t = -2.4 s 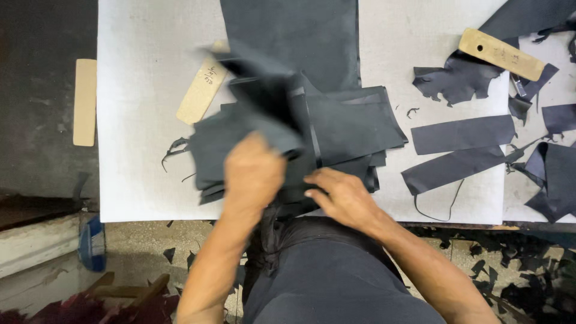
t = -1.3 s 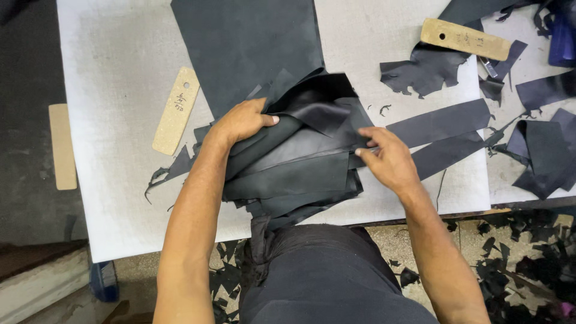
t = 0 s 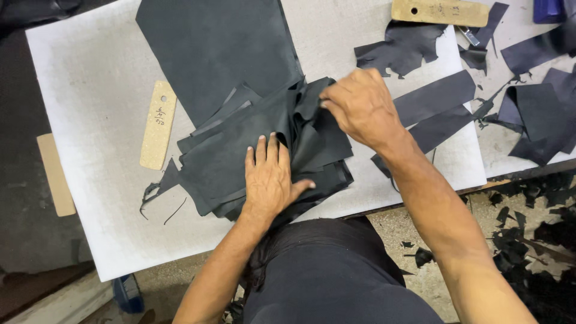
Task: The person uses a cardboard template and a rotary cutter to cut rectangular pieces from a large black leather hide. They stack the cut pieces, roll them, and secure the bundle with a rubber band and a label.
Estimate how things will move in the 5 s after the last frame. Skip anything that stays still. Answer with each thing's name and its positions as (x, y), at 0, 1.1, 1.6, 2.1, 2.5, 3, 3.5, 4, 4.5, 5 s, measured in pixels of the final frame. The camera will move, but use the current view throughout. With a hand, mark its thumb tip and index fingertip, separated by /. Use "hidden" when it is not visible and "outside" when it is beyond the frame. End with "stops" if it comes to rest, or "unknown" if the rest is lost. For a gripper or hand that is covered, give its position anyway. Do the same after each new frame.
glossy black leather strip: (275, 154) (275, 154) (273, 162) (393, 118) (415, 155) (413, 171) (429, 164) stops
left hand: (309, 179)/(280, 136) (272, 129)/(262, 112) (264, 118)/(259, 99) (270, 124)/(264, 102) (292, 160)/(302, 129) (287, 155)/(289, 123) (320, 209)/(297, 145) (276, 143)/(271, 119) (291, 152)/(283, 135) (292, 162)/(289, 138)
right hand: (327, 106)/(328, 99) (301, 81)/(300, 68) (312, 157)/(317, 149) (424, 107)/(420, 97) (451, 143)/(445, 121) (438, 136)/(442, 123) (339, 169)/(354, 143) (357, 127)/(361, 111) (353, 154)/(351, 149) (347, 151)/(347, 138)

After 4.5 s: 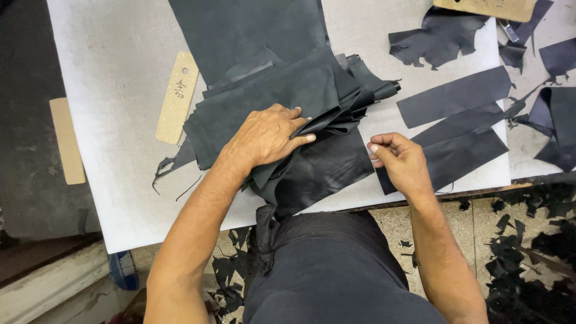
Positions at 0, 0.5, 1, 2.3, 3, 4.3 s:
stack of black leather panels: (284, 126) (283, 130) (284, 131) (277, 119) (275, 113) (288, 118)
glossy black leather strip: (450, 161) (450, 161) (450, 161) (435, 168) (410, 177) hidden
left hand: (313, 137)/(304, 119) (312, 147)/(310, 123) (317, 181)/(312, 123) (269, 104)/(266, 99) (271, 97)/(270, 94) (325, 180)/(315, 142)
right hand: (373, 146)/(371, 141) (366, 142)/(367, 130) (358, 133)/(364, 125) (466, 157)/(497, 139) (406, 186)/(412, 158) (412, 156)/(412, 152)

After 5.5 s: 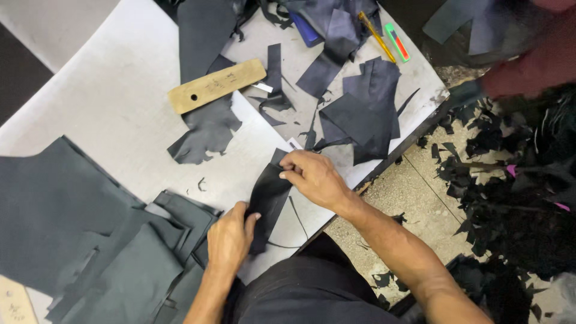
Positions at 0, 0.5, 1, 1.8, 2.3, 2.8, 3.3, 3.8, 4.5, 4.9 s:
bunch of small black leather pieces: (356, 121) (337, 146) (340, 156) (343, 171) (332, 158) (312, 143) (348, 177) (353, 181) (352, 189) (351, 193)
left hand: (257, 213)/(245, 206) (307, 207)/(311, 173) (249, 219)/(242, 200) (334, 184)/(332, 147) (323, 167)/(325, 133) (294, 152)/(310, 143) (334, 180)/(334, 143) (337, 185)/(353, 176) (337, 193)/(351, 186) (334, 201)/(352, 192)
right hand: (290, 169)/(292, 159) (346, 175)/(339, 168) (342, 131)/(354, 116) (386, 85)/(397, 78) (370, 62)/(380, 40) (326, 122)/(324, 116) (385, 83)/(395, 67) (372, 121)/(374, 113) (373, 70)/(386, 60) (379, 66)/(389, 60)

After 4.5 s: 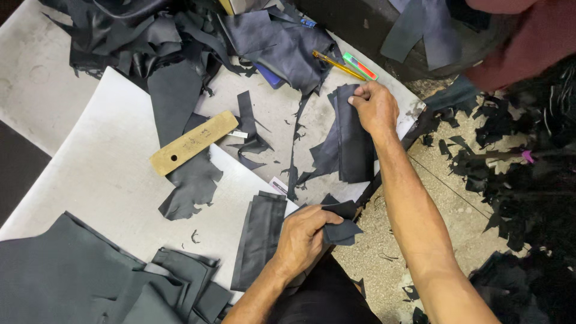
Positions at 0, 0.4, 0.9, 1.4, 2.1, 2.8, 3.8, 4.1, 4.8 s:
bunch of small black leather pieces: (337, 223) (336, 227) (339, 223) (332, 223) (334, 229) (333, 233) (349, 277) (352, 275) (317, 279)
left hand: (326, 226)/(337, 219) (324, 235)/(339, 225) (326, 235)/(341, 219) (321, 231)/(334, 220) (327, 234)/(334, 224) (321, 237)/(330, 222) (319, 277)/(341, 267) (325, 281)/(341, 260) (305, 291)/(320, 279)
right hand: (345, 96)/(357, 84) (349, 92)/(358, 85) (349, 91)/(359, 82) (378, 109)/(381, 100) (347, 102)/(360, 90) (351, 97)/(358, 89) (363, 176)/(359, 170) (369, 161)/(365, 157) (346, 137)/(349, 123)

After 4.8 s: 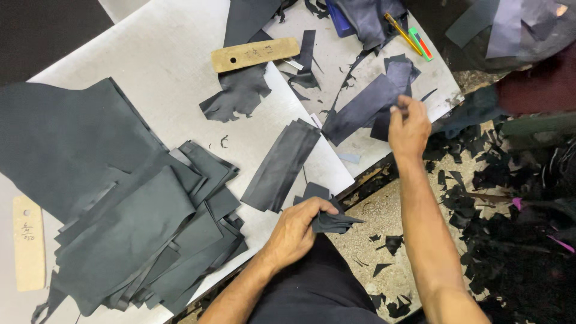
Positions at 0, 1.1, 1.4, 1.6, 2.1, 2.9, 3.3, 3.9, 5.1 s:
stack of black leather panels: (144, 234) (144, 234) (144, 234) (144, 234) (144, 234) (168, 220) (175, 223) (145, 206) (176, 256)
bunch of small black leather pieces: (328, 212) (192, 290) (166, 227) (177, 218) (171, 214) (166, 220) (166, 220) hidden hidden
left hand: (312, 220)/(331, 211) (187, 311)/(185, 277) (139, 256)/(129, 232) (147, 243)/(122, 220) (202, 233)/(172, 202) (212, 261)/(190, 232) (233, 271)/(197, 234) (151, 221)/(155, 202) (199, 296)/(174, 258)
right hand: (389, 102)/(397, 90) (219, 259)/(206, 254) (195, 203)/(200, 189) (210, 194)/(218, 173) (259, 252)/(259, 245) (237, 240)/(234, 243) (243, 237)/(240, 232) (193, 244)/(169, 232) (190, 261)/(170, 249)

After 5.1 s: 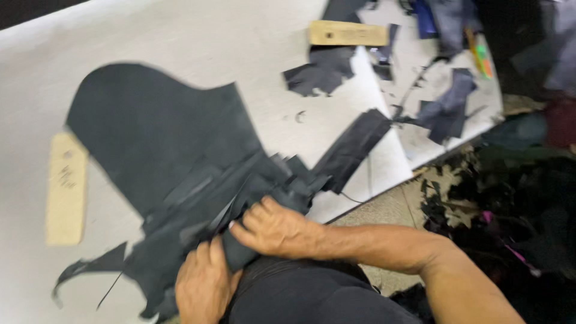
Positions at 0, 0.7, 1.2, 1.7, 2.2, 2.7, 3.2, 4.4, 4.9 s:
stack of black leather panels: (220, 225) (214, 218) (215, 220) (238, 224) (225, 239) (223, 234) (212, 220) (188, 162) (155, 114)
small dark leather rectangle: hidden (466, 109) (444, 123) (347, 102) (208, 230) (219, 214) hidden hidden hidden
left hand: (238, 268)/(218, 226) (218, 263)/(195, 238) (220, 259)/(191, 245) (243, 267)/(222, 235) (240, 251)/(230, 233) (252, 255)/(234, 228) (234, 234)/(211, 206) (212, 185)/(177, 146) (160, 119)/(135, 95)
right hand: (249, 231)/(230, 216) (418, 108)/(430, 97) (446, 98)/(459, 99) (344, 96)/(339, 85) (235, 212)/(208, 197) (275, 249)/(236, 223) (260, 223)/(230, 197) (242, 172)/(207, 142) (214, 137)/(159, 88)

